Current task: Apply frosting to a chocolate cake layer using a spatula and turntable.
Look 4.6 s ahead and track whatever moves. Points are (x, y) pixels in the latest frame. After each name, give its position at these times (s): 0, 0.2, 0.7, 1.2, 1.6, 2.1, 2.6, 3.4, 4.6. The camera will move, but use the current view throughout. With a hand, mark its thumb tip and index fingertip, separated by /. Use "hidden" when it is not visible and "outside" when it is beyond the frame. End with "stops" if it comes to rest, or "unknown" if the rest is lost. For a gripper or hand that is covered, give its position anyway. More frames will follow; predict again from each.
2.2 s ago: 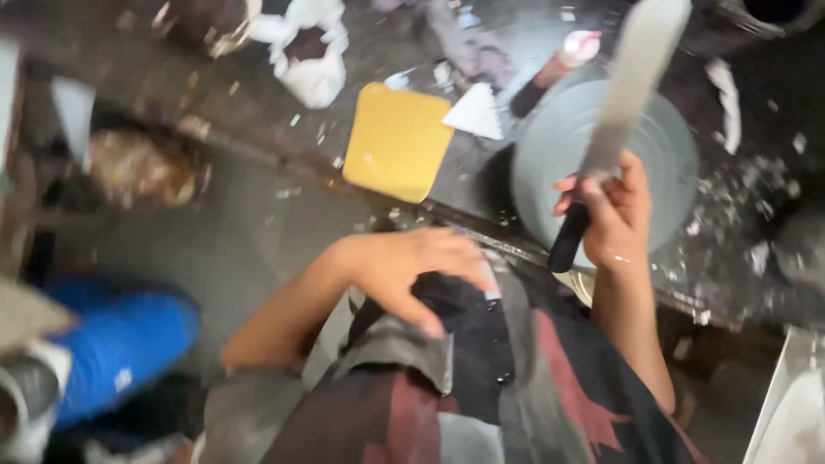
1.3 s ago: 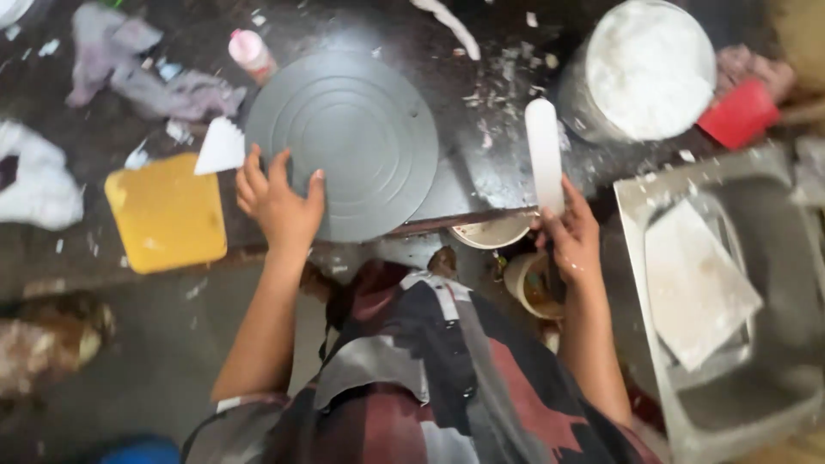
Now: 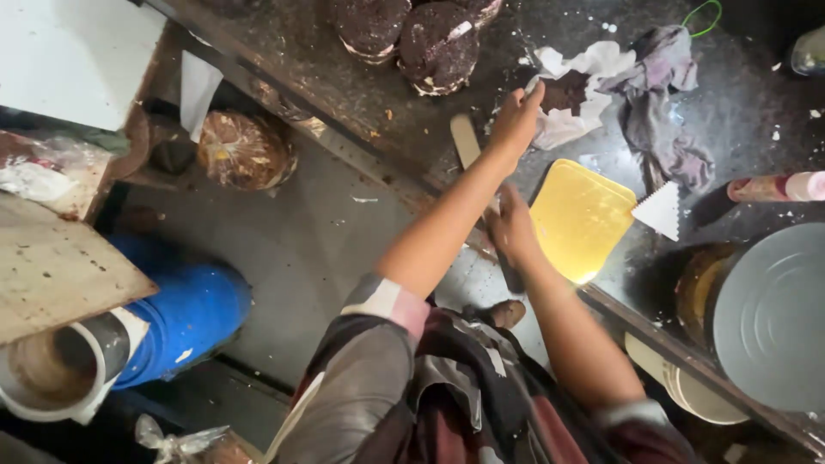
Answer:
metal spatula with black handle: (485, 200) (460, 132) (460, 129) (604, 252) (787, 397) (809, 413) outside outside outside
round chocolate layer cake: (438, 46) (438, 46) (444, 53) (617, 171) outside outside outside outside outside
round grey cake turntable: (793, 320) (793, 320) (793, 320) (793, 320) (793, 320) (779, 305) (807, 356) outside outside
left hand: (535, 85)/(532, 92) (457, 108)/(442, 89) (423, 53)/(399, 62) (586, 184)/(572, 144) (822, 329)/(767, 267) (746, 300)/(752, 260) (771, 338)/(780, 294) outside outside
right hand: (490, 212)/(493, 188) (460, 147)/(463, 127) (459, 142)/(468, 117) (598, 271)/(625, 240) (777, 412)/(807, 402) (806, 430)/(816, 423) outside outside outside

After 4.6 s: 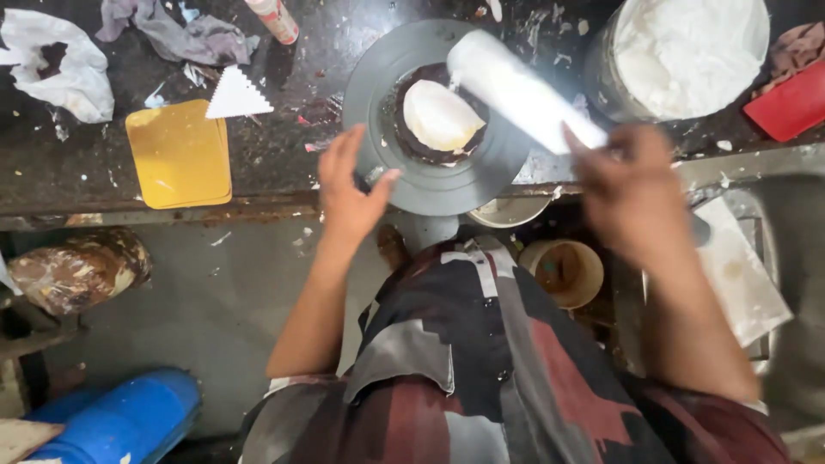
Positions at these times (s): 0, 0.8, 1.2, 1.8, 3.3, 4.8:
metal spatula with black handle: (574, 133) (697, 122) (522, 163) (529, 170) (561, 164) (525, 194)
left hand: (385, 169)/(348, 122) (367, 182)/(351, 166) (368, 156)/(330, 128) (402, 162)/(365, 113) (368, 177)/(367, 174) (359, 157)/(353, 144)
right hand: (590, 169)/(565, 133) (701, 128)/(687, 101) (552, 176)/(525, 148) (544, 206)/(527, 174) (560, 180)/(552, 165) (525, 216)/(519, 190)

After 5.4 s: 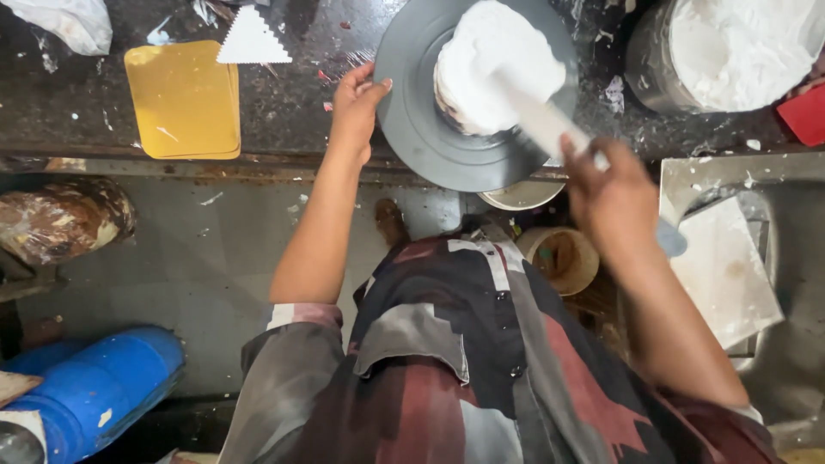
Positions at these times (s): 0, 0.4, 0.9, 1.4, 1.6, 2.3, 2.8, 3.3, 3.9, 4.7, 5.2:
metal spatula with black handle: (577, 148) (703, 75) (779, 114) (780, 104) (607, 87) (446, 80) (455, 85) (615, 101) (748, 114) (575, 92) (452, 101)
round chocolate layer cake: (496, 71) (490, 70) (474, 66) (474, 66) (494, 72) (487, 76) (488, 79) (487, 70) (487, 70) (503, 76) (496, 80)
left hand: (387, 83)/(377, 65) (396, 129)/(384, 103) (398, 138)/(366, 102) (398, 135)/(363, 102) (404, 143)/(390, 125) (413, 157)/(422, 152) (409, 148)/(419, 143) (410, 156)/(402, 137) (657, 86)/(655, 87) (414, 161)/(417, 150) (412, 159)/(420, 150)
right hand: (571, 165)/(567, 144) (706, 126)/(704, 98) (777, 113)/(767, 90) (784, 110)/(779, 80) (670, 103)/(640, 74) (465, 94)/(462, 78) (468, 103)/(469, 91) unknown

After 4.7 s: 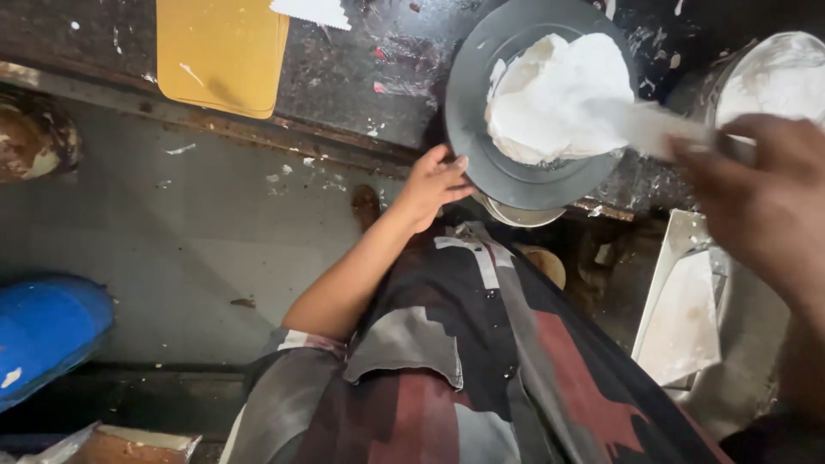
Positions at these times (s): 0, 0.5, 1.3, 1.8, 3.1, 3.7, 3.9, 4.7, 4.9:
metal spatula with black handle: (690, 139) (575, 120) (579, 48) (561, 67) (587, 88) (759, 157) (791, 170) (661, 166) (665, 152)
round chocolate layer cake: (562, 98) (560, 101) (550, 104) (552, 108) (548, 99) (577, 97) (577, 97) (577, 97) (545, 100)
left hand: (464, 162)/(466, 151) (467, 160)/(472, 152) (475, 166)/(479, 169) (473, 168)/(479, 167) (463, 149)/(470, 145) (607, 201)/(611, 173) (709, 151)/(682, 151) (463, 140)/(405, 112) (455, 153)/(463, 149)
right hand: (689, 162)/(687, 138) (582, 145)/(569, 130) (592, 107)/(591, 96) (571, 94)/(556, 95) (576, 118)/(577, 110) unknown

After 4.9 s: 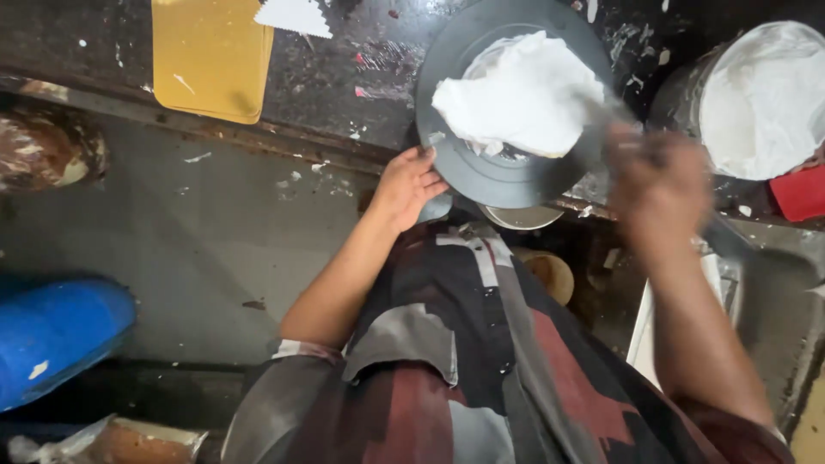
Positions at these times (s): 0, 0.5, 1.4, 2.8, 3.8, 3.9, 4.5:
metal spatula with black handle: (632, 144) (533, 90) (514, 66) (816, 172) (718, 121) (642, 130) (487, 63)
left hand: (432, 151)/(443, 148) (435, 151)/(447, 149) (439, 151)/(450, 154) (686, 146)/(667, 147) (428, 148)/(441, 147) (432, 152)/(444, 153) (440, 149)/(453, 151)
right hand: (621, 161)/(621, 148) (512, 149)/(511, 134) (519, 138)/(515, 122) (794, 160)/(803, 156) (707, 161)/(709, 136) (653, 153)/(654, 126) (523, 125)/(514, 106)

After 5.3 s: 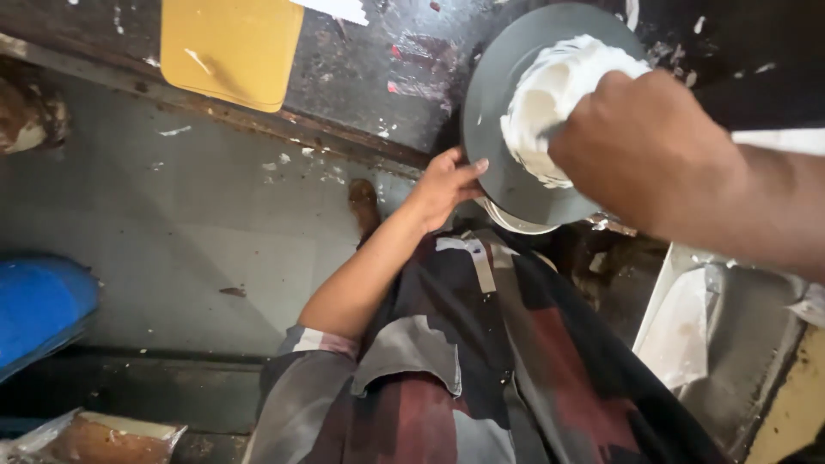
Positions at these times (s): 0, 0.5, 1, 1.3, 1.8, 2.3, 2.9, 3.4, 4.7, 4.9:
metal spatula with black handle: (606, 119) (624, 123) (635, 112) (632, 94) (638, 88) (631, 84) (636, 115) (643, 119) outside outside
round chocolate layer cake: (574, 110) (581, 117) (571, 118) (563, 123) (557, 120) (550, 118) (570, 102) (575, 102) (583, 109) (569, 104)
left hand: (486, 164)/(491, 158) (486, 163)/(489, 156) (481, 164)/(485, 154) (488, 181)/(492, 174) (481, 167)/(490, 169) (484, 171)/(490, 169) (479, 155)/(487, 159) (481, 160)/(488, 163) (469, 126)/(479, 121) (466, 91)/(470, 90)
right hand: (612, 145)/(613, 141) (621, 160)/(621, 150) (607, 165)/(606, 156) (611, 161)/(610, 152) (617, 154)/(617, 142) (615, 163)/(614, 145) (607, 167)/(607, 155) (610, 162)/(607, 148) unknown

